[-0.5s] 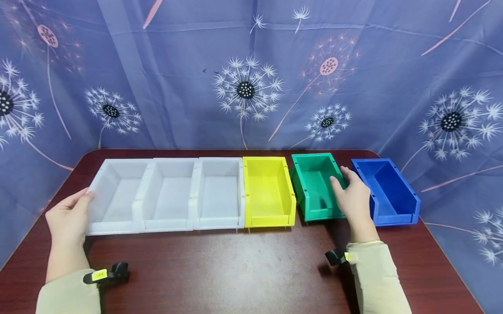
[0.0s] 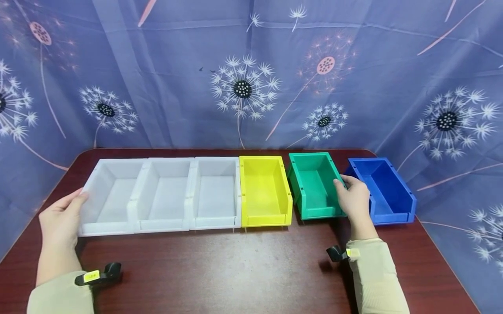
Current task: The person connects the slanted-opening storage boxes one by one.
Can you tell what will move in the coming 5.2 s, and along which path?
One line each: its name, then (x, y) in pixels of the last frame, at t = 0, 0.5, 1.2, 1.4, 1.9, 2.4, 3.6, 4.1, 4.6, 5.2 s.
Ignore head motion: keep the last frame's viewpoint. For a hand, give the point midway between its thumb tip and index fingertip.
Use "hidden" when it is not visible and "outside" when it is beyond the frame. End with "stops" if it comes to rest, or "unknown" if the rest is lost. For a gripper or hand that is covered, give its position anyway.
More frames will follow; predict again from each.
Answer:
green storage bin: (316, 184) (317, 177) (316, 179) (316, 179) (313, 181) (312, 180) (312, 188) (311, 188) (310, 190) (307, 192)
right hand: (341, 177) (343, 170) (343, 170) (342, 170) (336, 168) (320, 174) (293, 169) (291, 171) (289, 175) (289, 176)

